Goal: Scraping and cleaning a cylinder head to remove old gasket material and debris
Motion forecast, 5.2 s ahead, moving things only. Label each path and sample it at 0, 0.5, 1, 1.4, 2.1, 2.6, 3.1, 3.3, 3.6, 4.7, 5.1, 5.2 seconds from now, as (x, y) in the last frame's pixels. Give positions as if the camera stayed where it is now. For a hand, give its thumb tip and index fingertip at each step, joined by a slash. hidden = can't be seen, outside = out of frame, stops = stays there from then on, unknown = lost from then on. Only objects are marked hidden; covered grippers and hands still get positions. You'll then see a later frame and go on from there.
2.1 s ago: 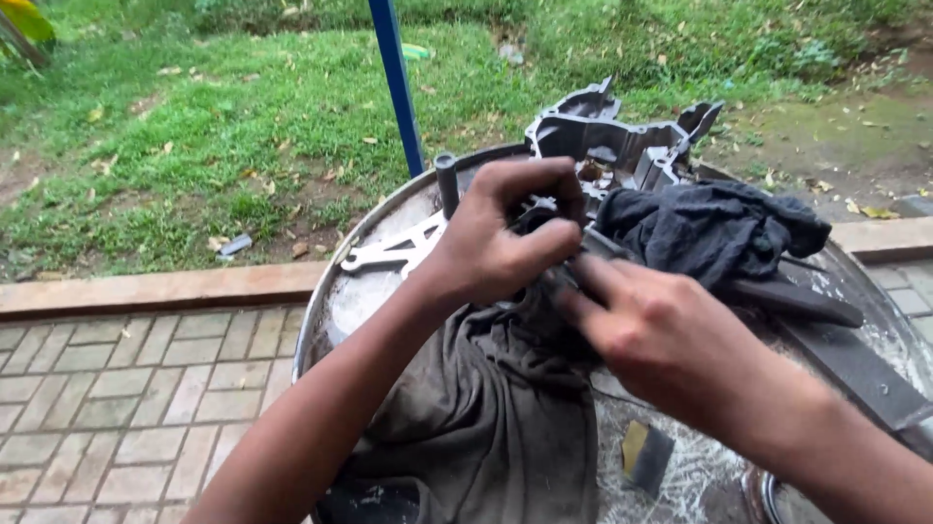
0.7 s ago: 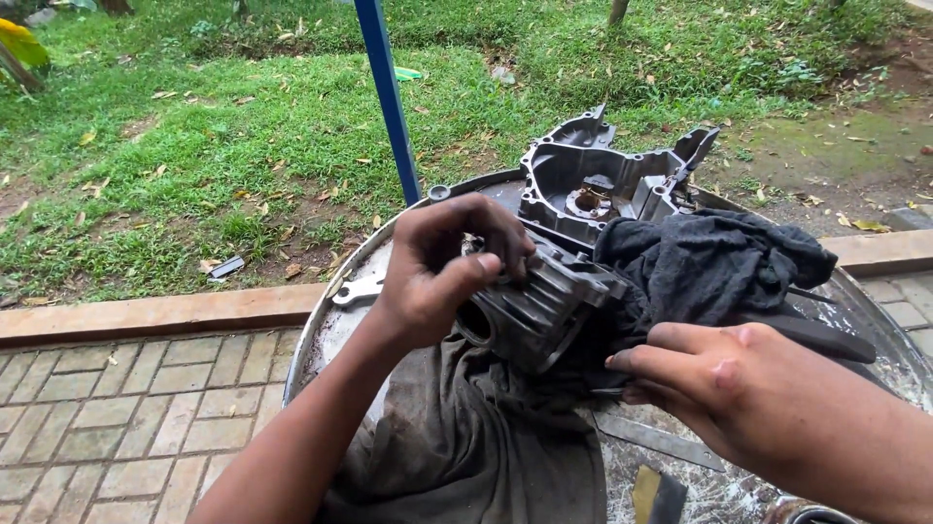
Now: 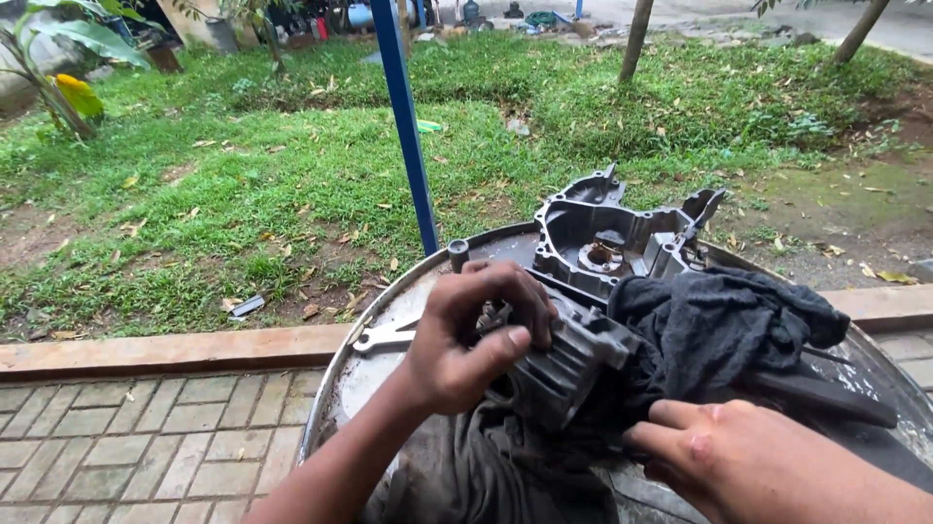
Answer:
finned metal cylinder head: (542, 357) (546, 365) (545, 363) (547, 357) (549, 369) (523, 354) (512, 370) (505, 358) (495, 322) (491, 316) (491, 321) (486, 302)
thin metal scraper: (618, 454) (621, 467) hidden hidden hidden (616, 457) (612, 470) (616, 473) (611, 474) stops
left hand: (531, 332)/(538, 338) (543, 367)/(552, 365) (542, 373)/(550, 370) (555, 341)/(552, 339) (568, 369)/(541, 353) (504, 278)/(474, 313) (492, 291)/(509, 293) (467, 271)/(487, 284) (432, 240)/(436, 253) (510, 248)/(486, 244) (504, 255)/(482, 257) (491, 247)/(470, 249)
right hand: (653, 475)/(635, 453) (650, 487)/(635, 467) (666, 501)/(639, 480) (656, 491)/(628, 469) (647, 485)/(628, 481) (650, 471)/(652, 476) (648, 486)/(648, 493) (640, 484)/(651, 494) (636, 486)/(652, 496) (626, 489)/(649, 498) (631, 491)/(653, 500) (636, 492)/(651, 498)

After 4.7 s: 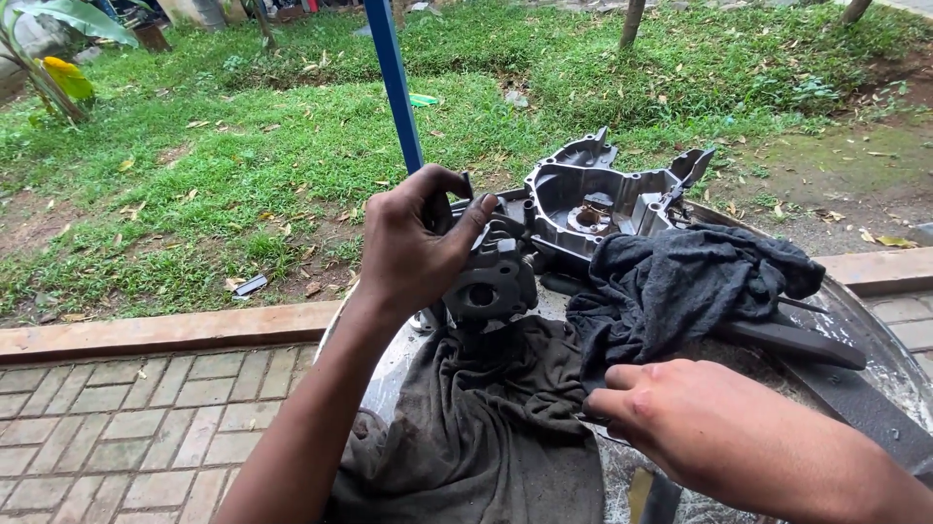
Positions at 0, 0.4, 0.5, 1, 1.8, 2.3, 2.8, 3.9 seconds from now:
finned metal cylinder head: (475, 271) (473, 273) (467, 254) (477, 294) (503, 332) (491, 349) (462, 329) (504, 356)
thin metal scraper: (592, 419) (591, 421) (592, 422) (589, 416) (576, 400) (564, 385) hidden hidden
left hand: (492, 204)/(469, 202) (484, 209)/(464, 212) (470, 200)/(451, 203) (473, 224)/(453, 241) (530, 308)/(528, 312) (520, 335)/(517, 343) (454, 285)/(483, 314) (539, 371)/(543, 359)
right hand: (605, 428)/(626, 436) (610, 431)/(631, 438) (614, 431)/(628, 437) (611, 432)/(619, 430) (587, 390)/(556, 362) (600, 423)/(573, 380) (508, 413)/(505, 379) (539, 423)/(569, 436)

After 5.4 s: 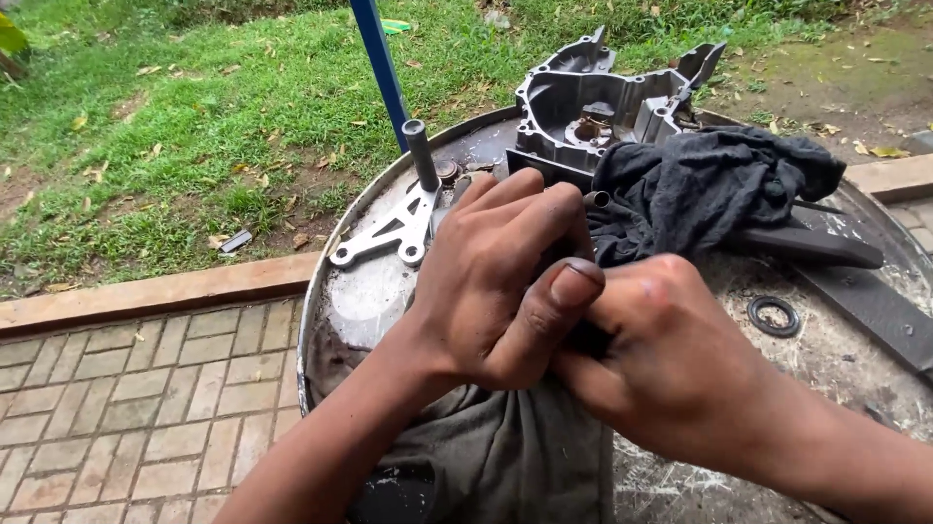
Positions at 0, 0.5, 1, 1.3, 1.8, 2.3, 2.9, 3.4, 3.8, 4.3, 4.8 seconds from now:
finned metal cylinder head: (534, 277) (518, 248) (522, 259) (530, 266) (519, 266) (507, 263) (498, 262) (497, 258) (507, 258) (525, 261) (527, 267)
thin metal scraper: hidden (570, 326) hidden hidden hidden hidden hidden (566, 277) (567, 240) hidden hidden
left hand: (586, 275)/(562, 272) (501, 226)/(544, 247) (540, 274)/(556, 268) (560, 278)/(567, 272) (552, 266)/(559, 268) (528, 249)/(540, 260) (494, 227)/(533, 245) (503, 228)/(531, 246) (505, 227)/(529, 243) (543, 253)/(545, 256) (547, 257)/(543, 257)
right hand: (548, 346)/(597, 363) (601, 356)/(561, 325) (549, 343)/(560, 338) (546, 359)/(561, 356) (546, 363)/(558, 369) (542, 354)/(557, 356) (556, 336)/(561, 328) (571, 332)/(560, 318) (591, 278)/(569, 239) (565, 310)/(568, 303) (576, 304)/(577, 304)

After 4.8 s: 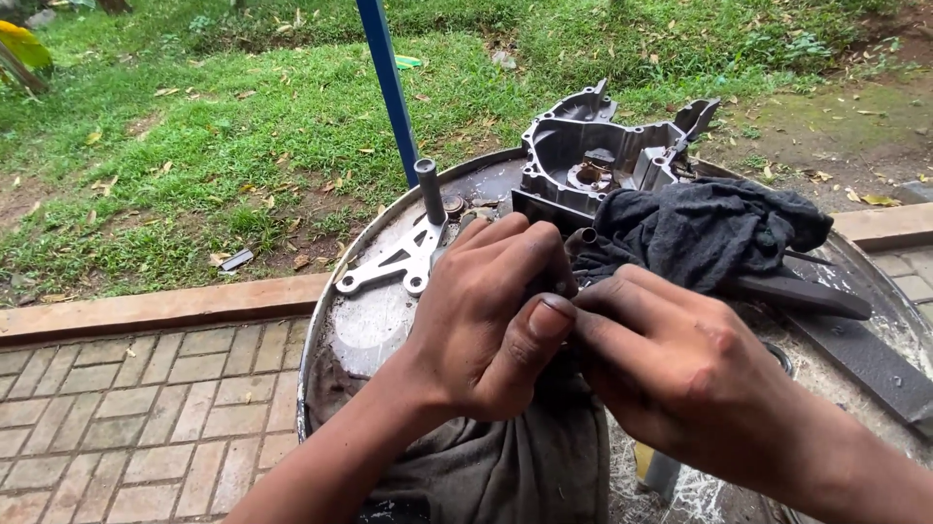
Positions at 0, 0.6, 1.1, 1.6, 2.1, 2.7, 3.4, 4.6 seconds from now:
left hand: (555, 309)/(547, 300) (559, 312)/(551, 300) (555, 310)/(549, 303) (579, 323)/(559, 310) (581, 324)/(562, 310) (544, 286)/(549, 297) (563, 300)/(563, 302) (511, 249)/(547, 275)
right hand: (576, 346)/(577, 346) (566, 368)/(582, 373) (573, 344)/(571, 329) (574, 360)/(601, 373) (575, 358)/(596, 369) (548, 378)/(558, 385) (552, 369)/(565, 370) (559, 371)/(546, 354)

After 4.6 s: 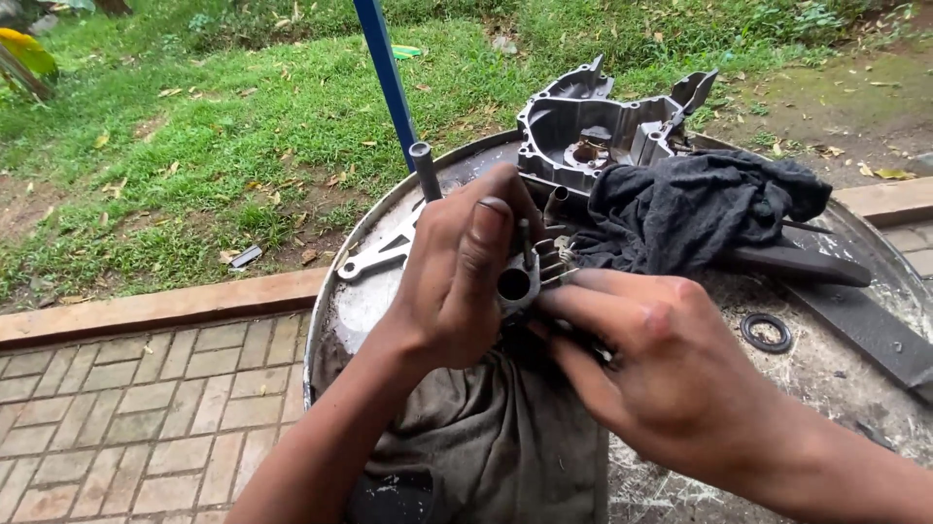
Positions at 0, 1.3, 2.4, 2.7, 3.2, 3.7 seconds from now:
finned metal cylinder head: (518, 269) (487, 248) (482, 246) (480, 245) stops
left hand: (485, 211)/(532, 244) (463, 190)/(483, 221) (486, 153)/(478, 177) (489, 152)/(476, 179) (490, 152)/(475, 178) (483, 146)/(468, 177)
right hand: (549, 340)/(538, 324) (563, 303)/(548, 280) (509, 269)/(512, 253) (520, 248)/(523, 239) (518, 249)/(520, 234) (513, 250)/(513, 234)

